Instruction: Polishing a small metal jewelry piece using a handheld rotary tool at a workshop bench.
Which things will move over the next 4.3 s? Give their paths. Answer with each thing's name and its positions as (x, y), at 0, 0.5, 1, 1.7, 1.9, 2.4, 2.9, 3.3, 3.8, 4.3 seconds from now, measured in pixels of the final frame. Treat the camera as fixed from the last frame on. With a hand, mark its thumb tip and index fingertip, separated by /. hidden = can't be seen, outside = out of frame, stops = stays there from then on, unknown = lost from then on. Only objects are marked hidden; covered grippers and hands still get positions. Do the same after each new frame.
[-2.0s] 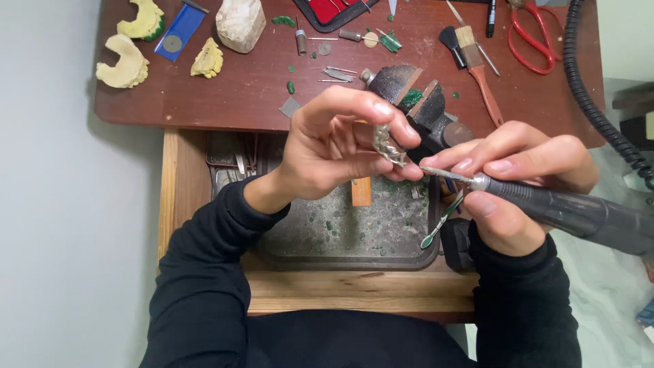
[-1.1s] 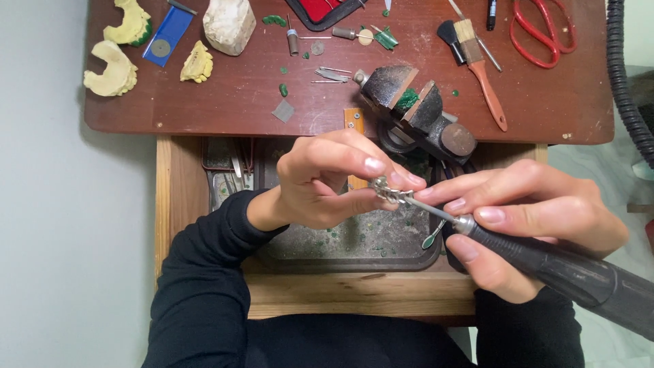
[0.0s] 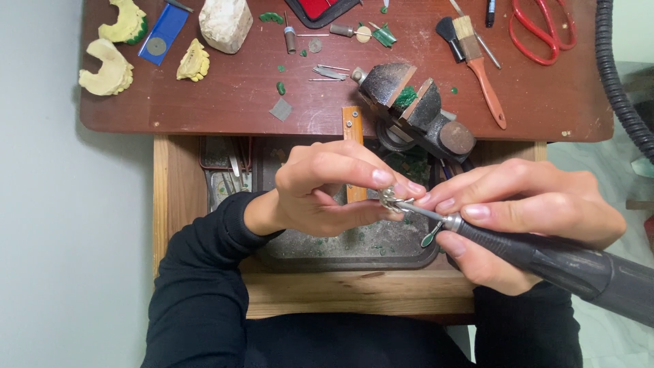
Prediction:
left hand: (399, 215)/(383, 179) (401, 216)/(384, 181) (401, 219)/(385, 184) (403, 222)/(383, 194) (401, 220)/(384, 196) (401, 224)/(383, 196) (401, 222)/(384, 197) (403, 227)/(385, 199) stops

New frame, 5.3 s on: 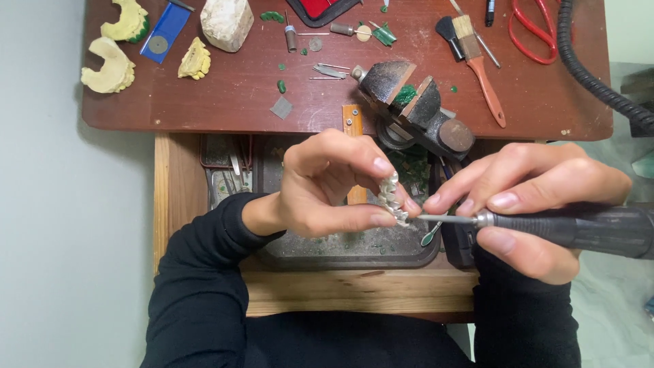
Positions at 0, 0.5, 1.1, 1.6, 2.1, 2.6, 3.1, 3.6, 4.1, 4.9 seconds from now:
silver dental grill: (390, 199) (397, 206) (397, 204) (395, 202) (396, 205) (395, 205) (398, 206) stops
black rotary tool handpiece: (570, 226) (561, 269) (542, 285) (537, 290) (542, 291) (538, 293) (565, 267) (551, 263) (548, 267) (547, 267)
left hand: (388, 224)/(383, 168) (389, 228)/(398, 173) (389, 228)/(394, 176) (390, 227)/(393, 175) (391, 228)/(395, 176) (391, 228)/(395, 178) (384, 228)/(409, 179) (389, 228)/(416, 183) (393, 228)/(418, 184) (390, 223)/(412, 177)
right hand: (482, 228)/(500, 206) (466, 249)/(488, 229) (438, 248)/(473, 239) (432, 246)/(469, 240) (433, 248)/(474, 243) (434, 249)/(467, 242) (469, 247)/(492, 230) (453, 237)/(477, 223) (446, 240)/(473, 227) (443, 246)/(467, 233)

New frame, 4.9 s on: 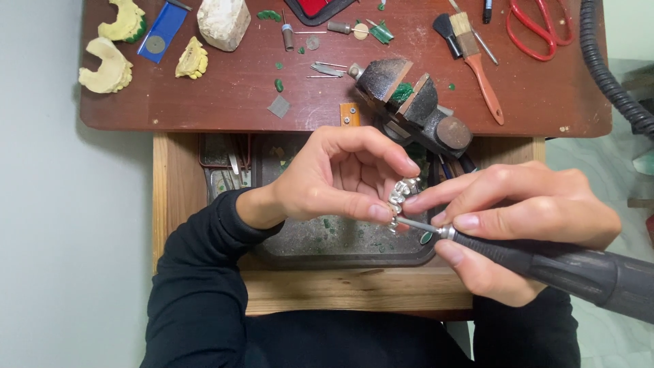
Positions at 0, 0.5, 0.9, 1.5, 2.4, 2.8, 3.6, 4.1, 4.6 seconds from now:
silver dental grill: (398, 200) (398, 199) (397, 190) (390, 221) (396, 217) (398, 213) (397, 215) (389, 218) (390, 218)
black rotary tool handpiece: (542, 263) (541, 260) (562, 247) (553, 281) (538, 271) (538, 268) (538, 266) (551, 264) (553, 263)
left hand: (386, 220)/(408, 174) (387, 219)/(409, 173) (387, 210)/(415, 139) (378, 223)/(376, 204) (388, 217)/(383, 218) (390, 212)/(385, 213) (392, 215)/(387, 210) (386, 220)/(376, 204) (387, 224)/(376, 205)
right hand: (439, 243)/(463, 230) (438, 241)/(461, 228) (469, 230)/(494, 215) (458, 257)/(487, 241) (435, 241)/(471, 227) (436, 234)/(468, 222) (435, 238)/(468, 226) (453, 242)/(485, 222) (454, 242)/(484, 225)

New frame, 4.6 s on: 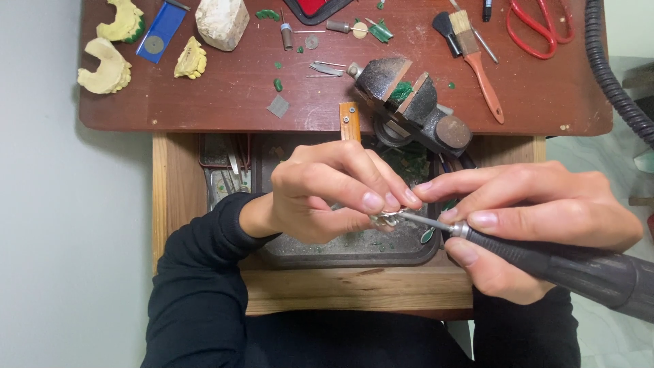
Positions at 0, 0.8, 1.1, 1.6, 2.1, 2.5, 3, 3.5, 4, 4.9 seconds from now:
silver dental grill: (388, 218) (391, 184) (396, 184) (398, 183) (400, 185) stops
black rotary tool handpiece: (553, 263) (564, 261) (549, 260) (544, 247) (540, 238) (542, 234) (550, 231) (549, 228) (547, 231) (542, 236)
left hand: (386, 224)/(374, 206) (372, 203)/(378, 146) (377, 200)/(382, 165) (384, 199)/(387, 166) (388, 199)/(393, 169) stops
right hand: (453, 241)/(483, 225) (476, 244)/(501, 224) (450, 241)/(478, 222) (441, 224)/(470, 210) (440, 220)/(463, 204) (443, 219)/(467, 203) (460, 217)/(482, 202) (454, 214)/(471, 200) (451, 215)/(470, 202) (445, 216)/(467, 200)

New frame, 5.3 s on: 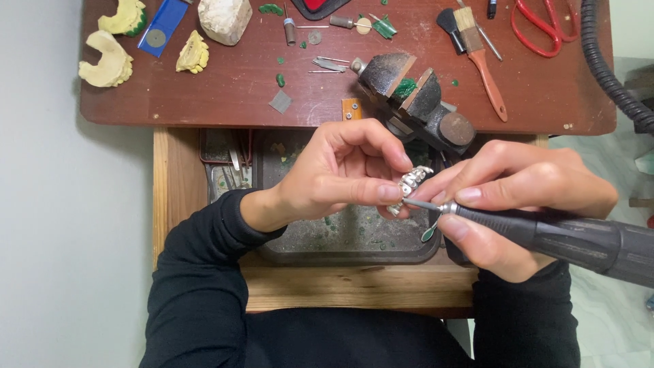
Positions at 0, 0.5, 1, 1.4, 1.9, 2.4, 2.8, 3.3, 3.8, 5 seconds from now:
silver dental grill: (408, 185) (409, 185) (407, 184) (404, 183) (404, 178) (402, 177) (400, 177) (397, 176) (392, 179) (393, 187)
black rotary tool handpiece: (545, 233) (548, 231) (551, 229) (557, 254) (538, 281) (539, 280) (537, 279) (539, 271) (547, 266) (555, 263)
left hand: (395, 197)/(401, 169) (397, 197)/(401, 169) (393, 195)/(399, 167) (389, 199)/(395, 164) (391, 199)/(387, 164) (389, 200)/(383, 163) (388, 200)/(380, 165) (386, 200)/(378, 162) (388, 202)/(373, 168) (390, 210)/(373, 176)
right hand: (444, 215)/(468, 199) (451, 214)/(470, 201) (451, 213)/(472, 200) (466, 232)/(496, 218) (441, 222)/(470, 227) (440, 224)/(471, 227) (437, 228)/(469, 225) (441, 226)/(471, 218) (449, 231)/(474, 220) (462, 227)/(487, 219)

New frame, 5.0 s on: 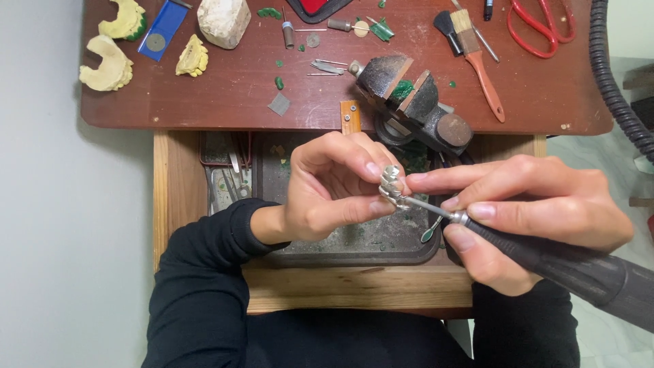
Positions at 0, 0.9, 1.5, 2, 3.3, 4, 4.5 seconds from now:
silver dental grill: (390, 188) (391, 188) (392, 182) (393, 183) (393, 194) (406, 199) (408, 207)
black rotary tool handpiece: (550, 262) (548, 261) (568, 260) (558, 271) (548, 285) (554, 286) (543, 290)
left hand: (388, 211)/(370, 177) (388, 211)/(371, 177) (385, 200)/(376, 127) (379, 196)/(384, 161) (382, 215)/(375, 181) (400, 219)/(387, 198) (403, 228)/(390, 203)
right hand: (458, 227)/(483, 218) (456, 225)/(480, 217) (478, 233)/(512, 222) (467, 246)/(495, 234) (449, 249)/(478, 242) (462, 236)/(495, 230) (445, 235)/(485, 233)

